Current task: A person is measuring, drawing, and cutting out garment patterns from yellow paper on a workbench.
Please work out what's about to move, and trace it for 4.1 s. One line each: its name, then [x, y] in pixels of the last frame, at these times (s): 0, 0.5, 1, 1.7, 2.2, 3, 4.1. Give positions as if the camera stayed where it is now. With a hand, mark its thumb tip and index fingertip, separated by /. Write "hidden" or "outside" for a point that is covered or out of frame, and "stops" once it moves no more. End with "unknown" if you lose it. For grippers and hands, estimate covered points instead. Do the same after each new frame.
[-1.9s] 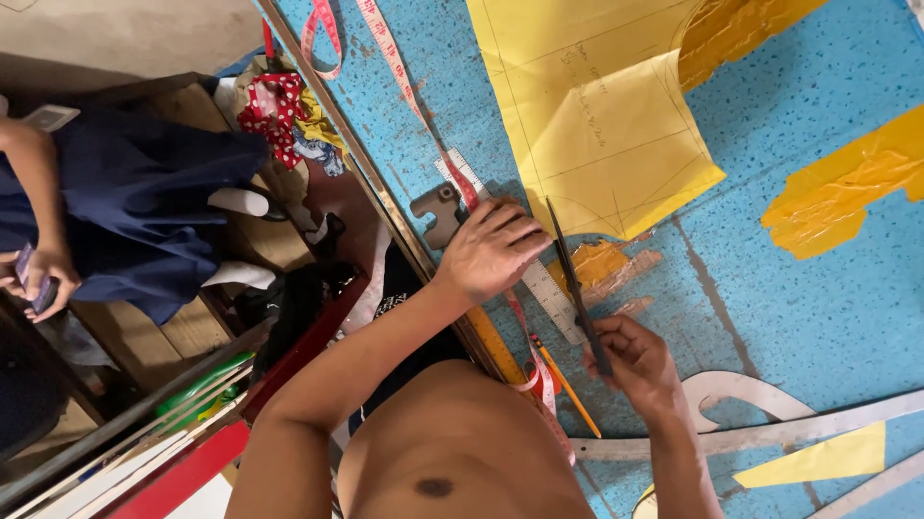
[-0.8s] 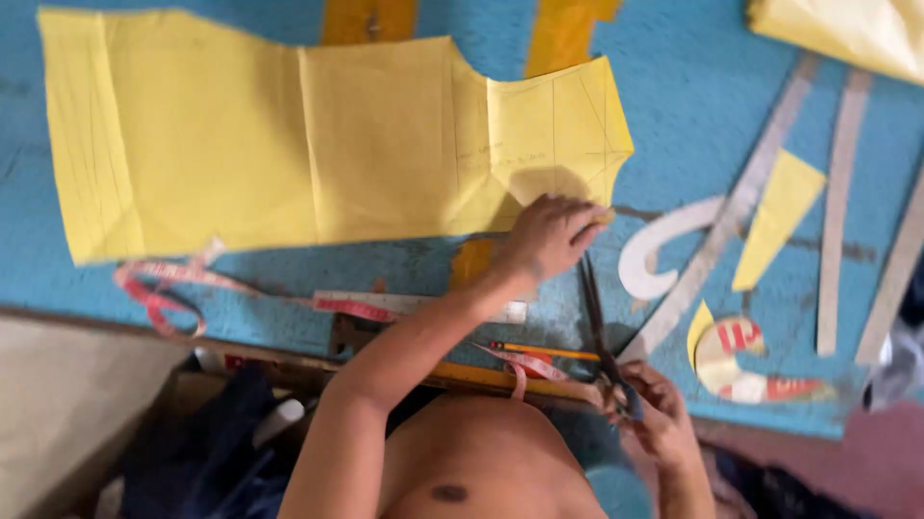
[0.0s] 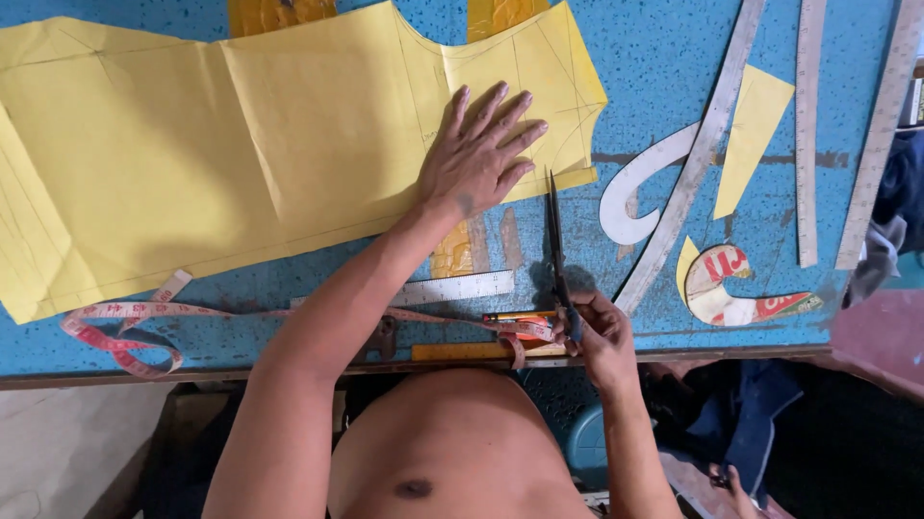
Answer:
large yellow paper garment pattern: [274, 147] [274, 147] [274, 147] [274, 147] [274, 147] [284, 137] [515, 222]
black tailor's scissors: [559, 270] [558, 271] [603, 311] [796, 217] stops
left hand: [535, 164]/[545, 121] [536, 164]/[545, 121] [553, 169]/[546, 124] [573, 195]/[581, 167] [598, 207]/[590, 202] [378, 413]/[389, 419] [497, 243]/[491, 196]
right hand: [566, 311]/[561, 309] [562, 310]/[556, 308] [599, 352]/[598, 347] [765, 260]/[786, 256] [750, 179]/[764, 160] [583, 94]/[600, 91] unknown

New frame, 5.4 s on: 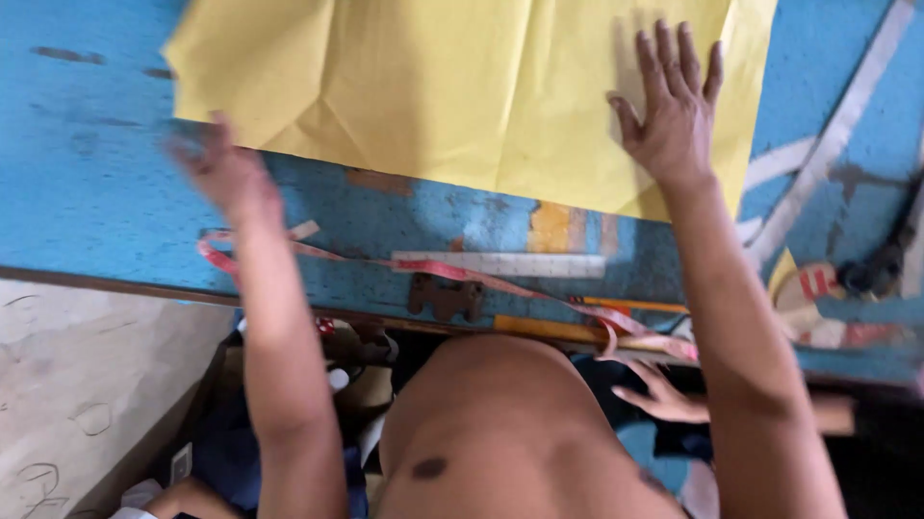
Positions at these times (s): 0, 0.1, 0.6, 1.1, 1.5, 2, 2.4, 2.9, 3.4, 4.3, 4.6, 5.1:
short metal ruler: [498, 264] [498, 264] [504, 261] [428, 184] [550, 159] [660, 149] [690, 153] stops
yellow pencil: [632, 304] [632, 304] [606, 298] [739, 248] [686, 267] [786, 282] [756, 236] [721, 236] [729, 236] [727, 233] [720, 228] [720, 230]
left hand: [219, 116]/[171, 124] [218, 137]/[135, 157] [512, 274]/[509, 253] [434, 192]/[426, 192] [559, 162]/[547, 128] [648, 185]/[664, 110] [674, 194]/[696, 120] [674, 195]/[699, 120] [679, 196]/[700, 122] [677, 196]/[700, 121] [675, 197]/[700, 121] [668, 201]/[695, 121]
right hand: [614, 101]/[640, 46] [624, 150]/[627, 129] [618, 306]/[624, 296] [730, 248]/[738, 238] [670, 265]/[671, 224] [773, 261]/[733, 264] [770, 231]/[749, 205] [726, 233]/[717, 211] [734, 230]/[719, 207] [731, 229]/[721, 204] [725, 219]/[720, 192] [723, 226]/[717, 200]

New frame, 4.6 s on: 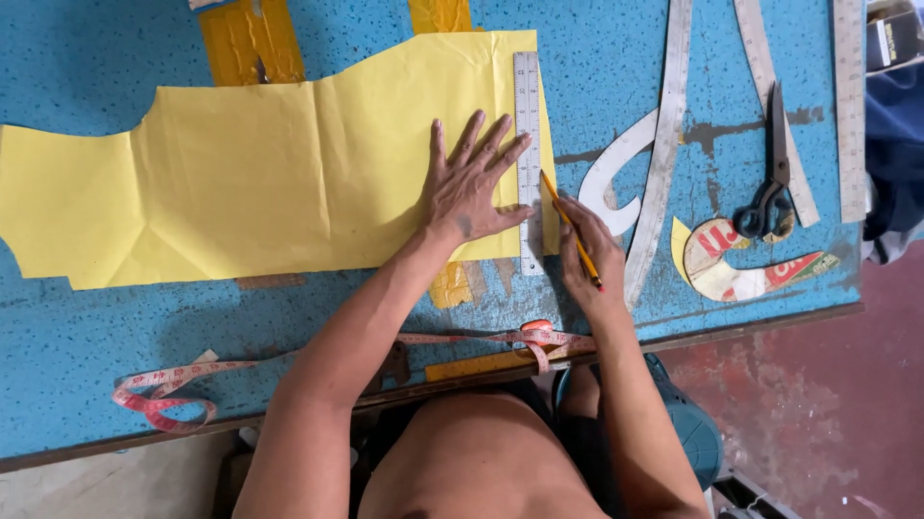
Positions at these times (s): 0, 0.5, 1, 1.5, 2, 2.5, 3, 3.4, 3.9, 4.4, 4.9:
large yellow paper garment pattern: [289, 176] [289, 176] [289, 176] [287, 215] [268, 222] stops
short metal ruler: [528, 163] [528, 161] [523, 164] [434, 204] [444, 227] [443, 225] [451, 224] stops
yellow pencil: [570, 229] [567, 232] [564, 247] [560, 220] [599, 216] [591, 236] [497, 300] [499, 297] stops
left hand: [532, 209]/[528, 133] [531, 213]/[526, 134] [529, 215]/[501, 165] [392, 231]/[387, 217] [400, 242]/[407, 229] stops
right hand: [565, 222]/[555, 197] [562, 231]/[552, 207] [553, 247]/[554, 209] [545, 228]/[552, 191] [602, 220]/[594, 181] [593, 228]/[570, 209] [481, 289]/[473, 268] [485, 285]/[478, 264] [491, 282]/[483, 260] stops

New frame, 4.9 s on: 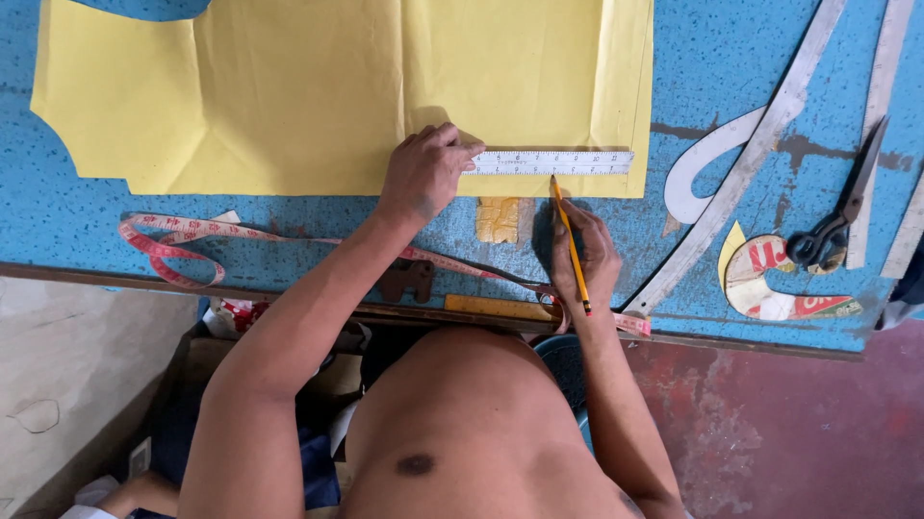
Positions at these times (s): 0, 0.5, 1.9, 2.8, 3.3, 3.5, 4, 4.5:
yellow pencil: [572, 245] [582, 266] [462, 247] [468, 246] [468, 245] [463, 245] [462, 244] [438, 246]
left hand: [470, 163]/[480, 150] [472, 162]/[479, 152] [475, 163]/[477, 158] [474, 163]/[474, 160] [465, 163]/[468, 159] [466, 162]/[470, 158] [456, 164]/[459, 158] [455, 163]/[458, 156]
right hand: [563, 226]/[561, 203] [563, 239]/[552, 225] [442, 221]/[429, 201] [448, 224]/[432, 213] [453, 227]/[437, 208] [448, 228]/[435, 208] [446, 228]/[432, 208] [416, 225]/[402, 203]

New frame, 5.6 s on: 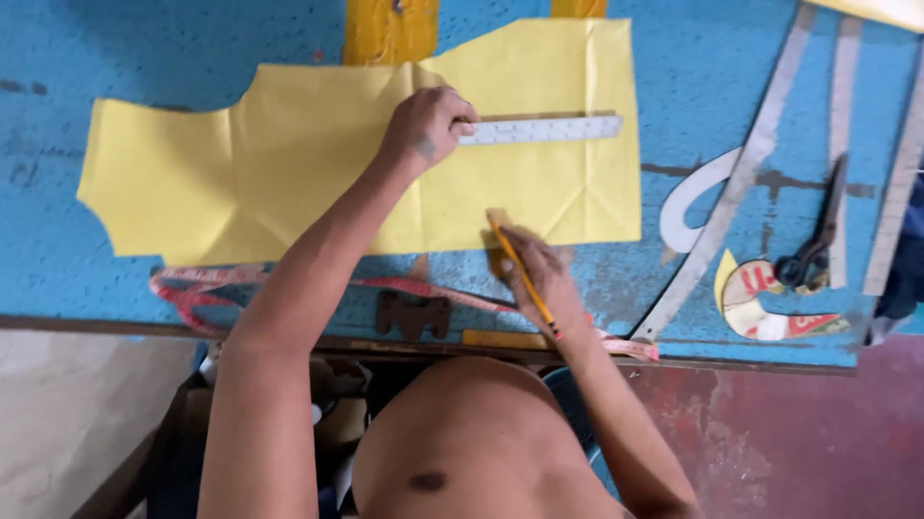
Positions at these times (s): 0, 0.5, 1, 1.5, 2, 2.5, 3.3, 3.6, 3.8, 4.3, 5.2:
short metal ruler: [523, 131] [525, 103] [525, 103] [524, 105] [526, 104] [528, 103] [538, 104] [537, 103] [538, 104] [540, 104] [528, 104]
yellow pencil: [523, 275] [527, 280] [531, 276] [584, 180] [572, 174] [574, 172] [490, 178] [478, 174] [474, 175] [465, 178] [485, 179]
left hand: [466, 126]/[477, 124] [475, 98]/[486, 89] [474, 98]/[486, 89] [472, 101]/[484, 90] [475, 99]/[483, 91] [475, 99]/[483, 91] [479, 103]/[486, 91] [481, 106]/[487, 91] [481, 106]/[487, 91] [482, 106]/[487, 92] [473, 106]/[474, 94]
right hand: [507, 260]/[502, 229] [511, 266]/[504, 231] [515, 261]/[508, 226] [571, 165]/[573, 142] [563, 158]/[563, 135] [565, 155]/[565, 134] [480, 167]/[470, 140] [465, 160]/[456, 136] [461, 162]/[451, 136] [449, 160]/[438, 133] [468, 162]/[461, 145]

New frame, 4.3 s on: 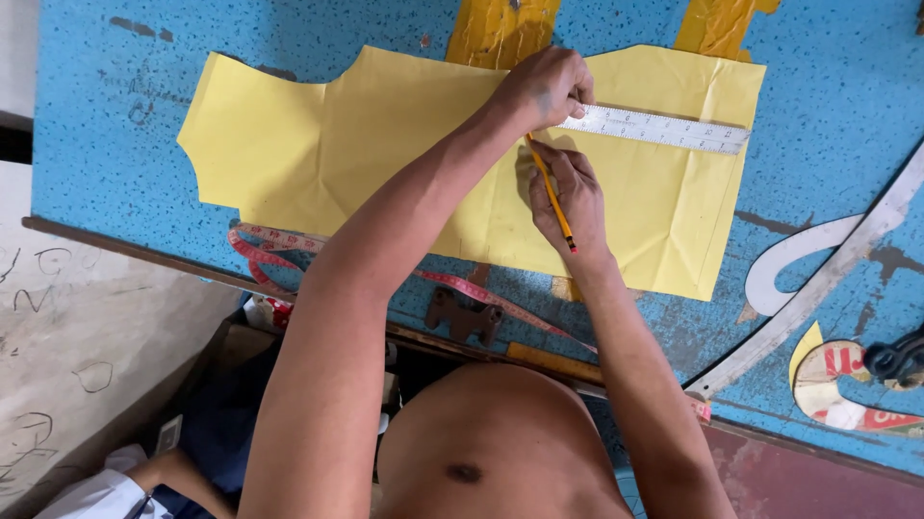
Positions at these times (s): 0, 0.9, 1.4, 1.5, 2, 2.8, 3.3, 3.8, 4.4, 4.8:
short metal ruler: [644, 127] [632, 125] [626, 123] stops
yellow pencil: [552, 193] [572, 199] [569, 201] [569, 201] [561, 199] [529, 190] [523, 192] [510, 200] [514, 201] [555, 212]
left hand: [580, 118]/[589, 104] [572, 117]/[576, 105] [563, 117]/[570, 102] [561, 117]/[569, 102] [561, 117]/[569, 102] [562, 117]/[569, 102] [561, 117]/[569, 101] [561, 116]/[569, 100] [561, 116]/[569, 101] [566, 109]/[575, 104]
right hand: [538, 172]/[534, 142] [559, 179]/[554, 159] [557, 181]/[552, 161] [557, 181]/[553, 161] [549, 181]/[545, 156] [514, 169]/[506, 140] [511, 166]/[503, 139] [501, 168]/[496, 140] [506, 171]/[499, 143] [547, 197]/[546, 168]

